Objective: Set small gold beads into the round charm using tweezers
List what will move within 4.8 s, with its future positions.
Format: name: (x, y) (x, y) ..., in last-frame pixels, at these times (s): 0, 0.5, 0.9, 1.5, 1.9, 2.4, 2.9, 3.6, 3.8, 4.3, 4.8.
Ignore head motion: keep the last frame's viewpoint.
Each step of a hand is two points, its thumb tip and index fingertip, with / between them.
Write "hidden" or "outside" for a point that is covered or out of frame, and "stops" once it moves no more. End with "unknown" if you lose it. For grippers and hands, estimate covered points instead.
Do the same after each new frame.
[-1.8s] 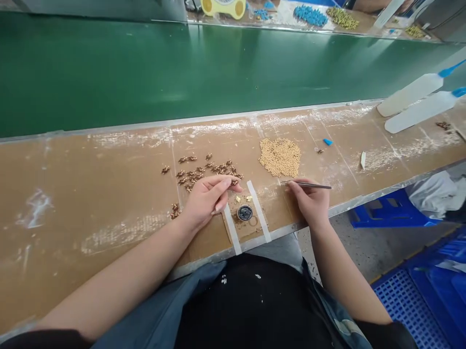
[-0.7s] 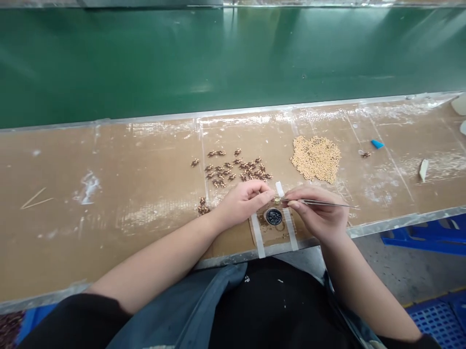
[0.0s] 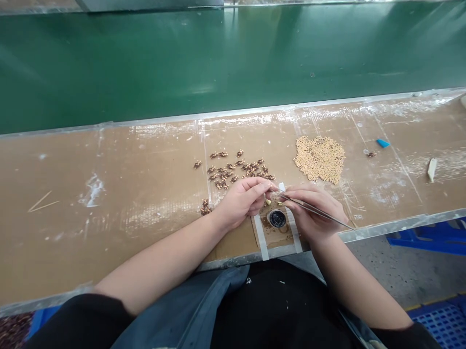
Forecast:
metal tweezers: (317, 211) (314, 205) (317, 195) (327, 195) (326, 227) (325, 232) (321, 237) (336, 188) (335, 183) (327, 179) (319, 182)
small brown and gold charm: (277, 192) (275, 191) (275, 189) (274, 184) (272, 181) (272, 179) (270, 179) (272, 182) stops
left hand: (277, 181)/(274, 193) (279, 183)/(271, 195) (280, 185)/(275, 197) (276, 187)/(280, 185) (271, 182)/(278, 179) (269, 176)/(273, 181) (268, 180)/(267, 177) (271, 188)/(280, 175) (270, 189)/(282, 172) (274, 192)/(280, 186) (273, 186)/(263, 184)
right hand: (280, 201)/(283, 196) (281, 198)/(282, 197) (290, 192)/(288, 191) (310, 195)/(299, 200) (295, 219)/(289, 222) (292, 225)/(287, 225) (289, 229)/(285, 228) (336, 180)/(321, 197) (332, 178)/(318, 193) (312, 177)/(307, 187) (303, 179)/(296, 187)

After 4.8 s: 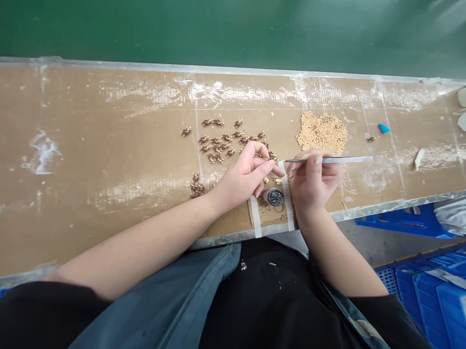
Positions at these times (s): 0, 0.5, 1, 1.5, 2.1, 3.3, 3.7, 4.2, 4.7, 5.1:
left hand: (275, 162)/(263, 161) (276, 165)/(271, 166) (278, 165)/(271, 167) (274, 165)/(270, 167) (276, 163)/(270, 163) (274, 165)/(282, 159) (274, 165)/(282, 158) (275, 164)/(281, 160) (274, 164)/(277, 160) (273, 160)/(270, 159)
right hand: (312, 155)/(300, 165) (310, 153)/(300, 162) (306, 154)/(295, 163) (305, 152)/(293, 163) (325, 147)/(304, 154) (311, 147)/(296, 155) (311, 146)/(296, 156) (310, 147)/(295, 156) (314, 145)/(298, 154) (327, 146)/(304, 161)

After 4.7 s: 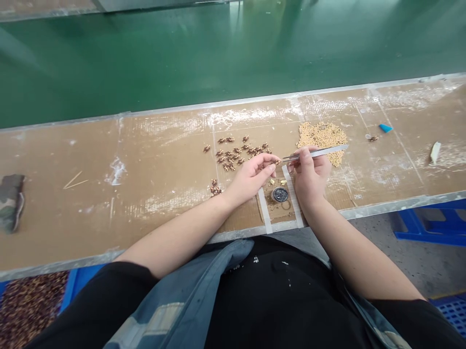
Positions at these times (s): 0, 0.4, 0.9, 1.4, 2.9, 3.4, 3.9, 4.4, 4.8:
metal tweezers: (315, 153) (321, 154) (313, 151) (313, 153) (346, 164) (332, 166) (308, 157) (311, 165) (309, 163)
small brown and gold charm: (278, 162) (275, 161) (231, 127) (224, 130) stops
left hand: (277, 167)/(280, 164) (275, 163)/(273, 163) (231, 134)/(229, 135) (206, 140)/(201, 142) (273, 166)/(268, 159) (265, 153)/(267, 160) (276, 156)/(267, 172) (275, 154)/(267, 167) (272, 155)/(269, 167)
right hand: (304, 147)/(296, 157) (315, 147)/(302, 162) (303, 145)/(293, 162) (302, 146)/(291, 161) (329, 159)/(326, 164) (315, 164)/(308, 169) (290, 155)/(285, 161) (286, 161)/(279, 163) (287, 161)/(282, 164)

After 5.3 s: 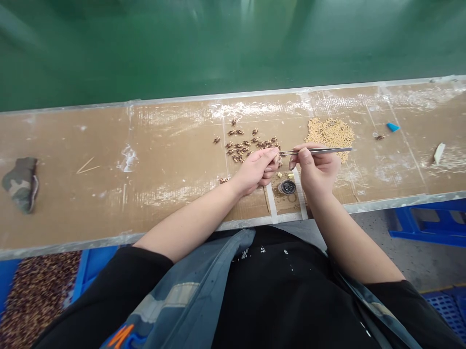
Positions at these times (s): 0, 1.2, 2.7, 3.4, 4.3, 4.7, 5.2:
metal tweezers: (317, 151) (314, 153) (324, 189) (342, 167) (317, 154) (313, 152) (311, 153)
small brown and gold charm: (280, 153) (281, 154) (268, 144) (277, 155) (282, 160) stops
left hand: (279, 147)/(274, 162) (283, 148)/(280, 166) (269, 143)/(273, 142) (277, 159)/(283, 150) (279, 166)/(281, 156) stops
right hand: (300, 150)/(292, 151) (303, 149)/(295, 154) (303, 186)/(297, 188) (343, 157)/(326, 170) (306, 149)/(297, 159) (303, 148)/(294, 158) (301, 148)/(292, 160)

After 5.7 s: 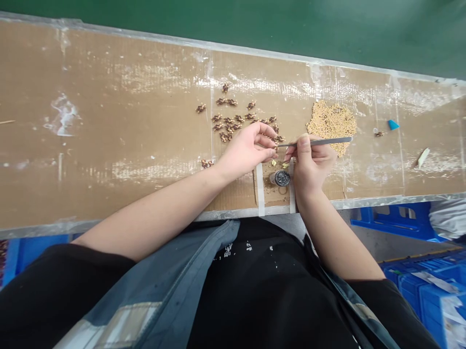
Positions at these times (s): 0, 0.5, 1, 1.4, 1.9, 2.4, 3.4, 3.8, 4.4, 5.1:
metal tweezers: (315, 142) (319, 136) (318, 137) (317, 137) (371, 145) (347, 136) (350, 142) (331, 155) (332, 142) (330, 142)
small brown and gold charm: (276, 148) (278, 139) (221, 108) hidden hidden hidden hidden hidden hidden hidden
small brown and gold charm: hidden hidden hidden hidden hidden (291, 131) (286, 135) (286, 142) stops
left hand: (272, 153)/(273, 139) (275, 153)/(275, 138) (216, 117)/(221, 110) (226, 155)/(216, 140) (242, 153)/(213, 164) (301, 130)/(293, 132) (286, 136)/(281, 148) (286, 140)/(279, 156) stops
right hand: (304, 133)/(291, 150) (319, 126)/(296, 138) (314, 129)/(293, 138) (314, 128)/(294, 138) (389, 130)/(344, 137) (338, 125)/(323, 134) (332, 133)/(317, 141) (307, 147)/(296, 151) (317, 137)/(300, 146) (320, 134)/(300, 146)

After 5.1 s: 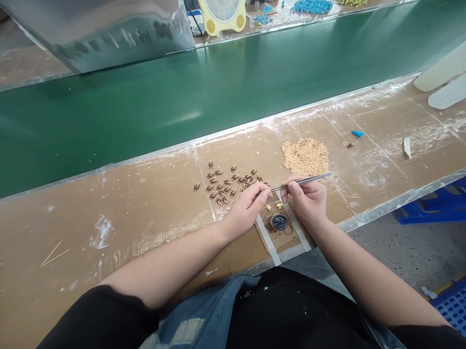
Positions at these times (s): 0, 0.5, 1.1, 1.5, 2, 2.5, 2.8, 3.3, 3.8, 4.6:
metal tweezers: (301, 182) (298, 182) (299, 182) (321, 210) (317, 214) (316, 221) (318, 221) (322, 199) (309, 174) (305, 181)
left hand: (268, 191)/(269, 200) (269, 191)/(268, 200) (268, 190)/(272, 197) (276, 196)/(277, 189) (269, 185)/(265, 196) (271, 182)/(273, 189) (271, 183)/(273, 189) (273, 187)/(279, 189) (270, 187)/(274, 180) (276, 200)/(277, 197)
right hand: (288, 182)/(281, 189) (287, 180)/(279, 188) (288, 180)/(282, 189) (306, 208)/(297, 215) (297, 212)/(291, 219) (294, 216)/(287, 221) (294, 217)/(289, 220) (314, 195)/(303, 205) (305, 168)/(301, 183) (292, 178)/(288, 191)

